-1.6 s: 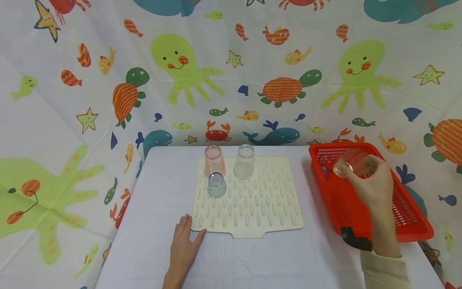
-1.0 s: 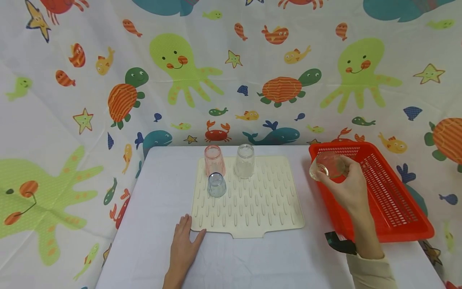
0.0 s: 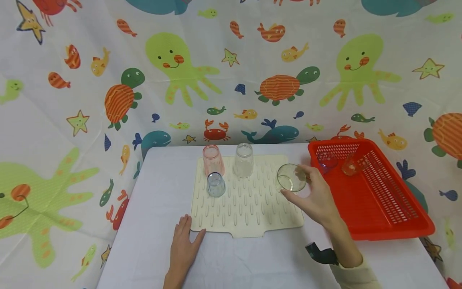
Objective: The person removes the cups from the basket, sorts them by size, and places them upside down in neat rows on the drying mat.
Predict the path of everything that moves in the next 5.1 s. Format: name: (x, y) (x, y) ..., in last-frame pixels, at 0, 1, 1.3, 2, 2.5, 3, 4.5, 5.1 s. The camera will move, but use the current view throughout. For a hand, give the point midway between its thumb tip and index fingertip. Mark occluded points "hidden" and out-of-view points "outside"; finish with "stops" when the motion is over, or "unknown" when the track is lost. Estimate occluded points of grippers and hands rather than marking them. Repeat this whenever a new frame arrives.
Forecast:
small green-tinted glass: (291, 178) (275, 187) (274, 189) (264, 197) (262, 201) (261, 205) (256, 212) (253, 210)
left hand: (192, 225) (191, 225) (193, 222) (230, 210) (249, 208) (252, 206) (252, 212) (249, 209)
right hand: (287, 181) (271, 190) (270, 192) (260, 199) (256, 203) (255, 207) (252, 216) (244, 221)

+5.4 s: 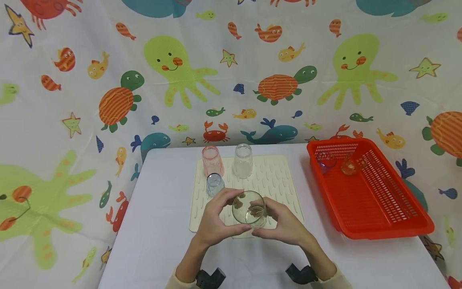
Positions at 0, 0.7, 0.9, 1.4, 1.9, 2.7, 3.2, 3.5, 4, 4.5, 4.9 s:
small green-tinted glass: (250, 209) (254, 217) (251, 217) (248, 219) (247, 219) (250, 199) (248, 190) (247, 187) stops
left hand: (244, 209) (236, 223) (237, 225) (243, 232) (245, 230) (219, 232) (204, 228) (199, 227) stops
right hand: (247, 220) (256, 217) (254, 215) (248, 213) (245, 212) (245, 196) (243, 188) (241, 184) stops

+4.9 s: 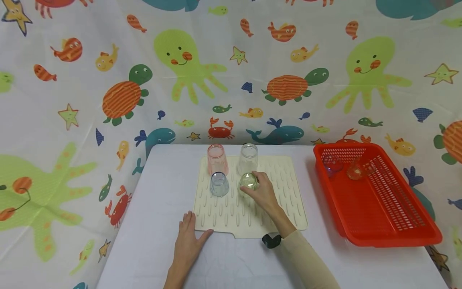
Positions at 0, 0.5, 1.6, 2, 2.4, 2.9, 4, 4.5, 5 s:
right hand: (243, 180) (243, 180) (245, 177) (247, 172) (253, 167) (270, 158) (343, 149) (361, 154) (371, 160)

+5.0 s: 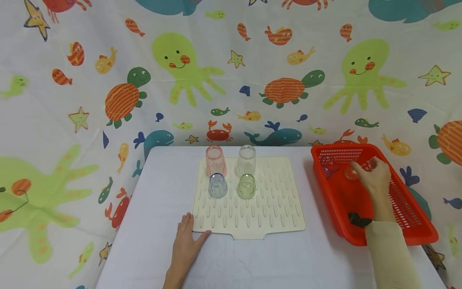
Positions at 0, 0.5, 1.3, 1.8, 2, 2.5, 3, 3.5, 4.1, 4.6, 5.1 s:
large green-tinted glass: (357, 169) (357, 169) (357, 169) (359, 169) (361, 167) (366, 163) (367, 154) (364, 149) (351, 148) (336, 153) (320, 159)
right hand: (363, 160) (364, 165) (361, 169) (362, 167) (363, 166) (365, 161) (368, 151) (365, 145) (350, 146) (336, 150) (321, 159)

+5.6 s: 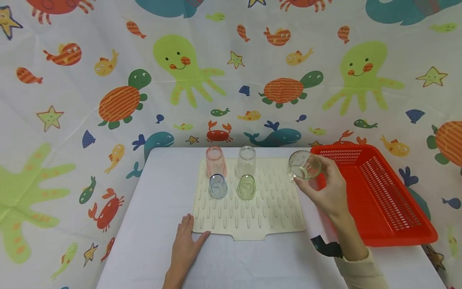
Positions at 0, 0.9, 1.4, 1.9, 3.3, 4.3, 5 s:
large green-tinted glass: (304, 165) (275, 187) (263, 195) (259, 198) (253, 203) (252, 211) (253, 214)
right hand: (302, 168) (271, 191) (260, 198) (256, 200) (250, 206) (248, 213) (250, 216)

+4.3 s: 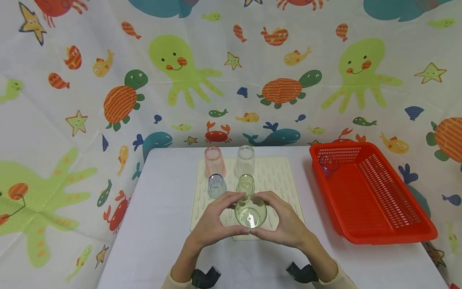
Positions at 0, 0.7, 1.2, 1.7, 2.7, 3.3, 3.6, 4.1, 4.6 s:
large green-tinted glass: (250, 212) (252, 215) (252, 216) (251, 217) (243, 219) (242, 222) (241, 224) (238, 225) (233, 222)
left hand: (245, 213) (247, 216) (248, 216) (246, 217) (229, 221) (230, 231) (235, 234) (228, 238) (207, 236)
right hand: (247, 214) (249, 217) (246, 220) (241, 223) (247, 224) (246, 217) (242, 217) (236, 219) (228, 217)

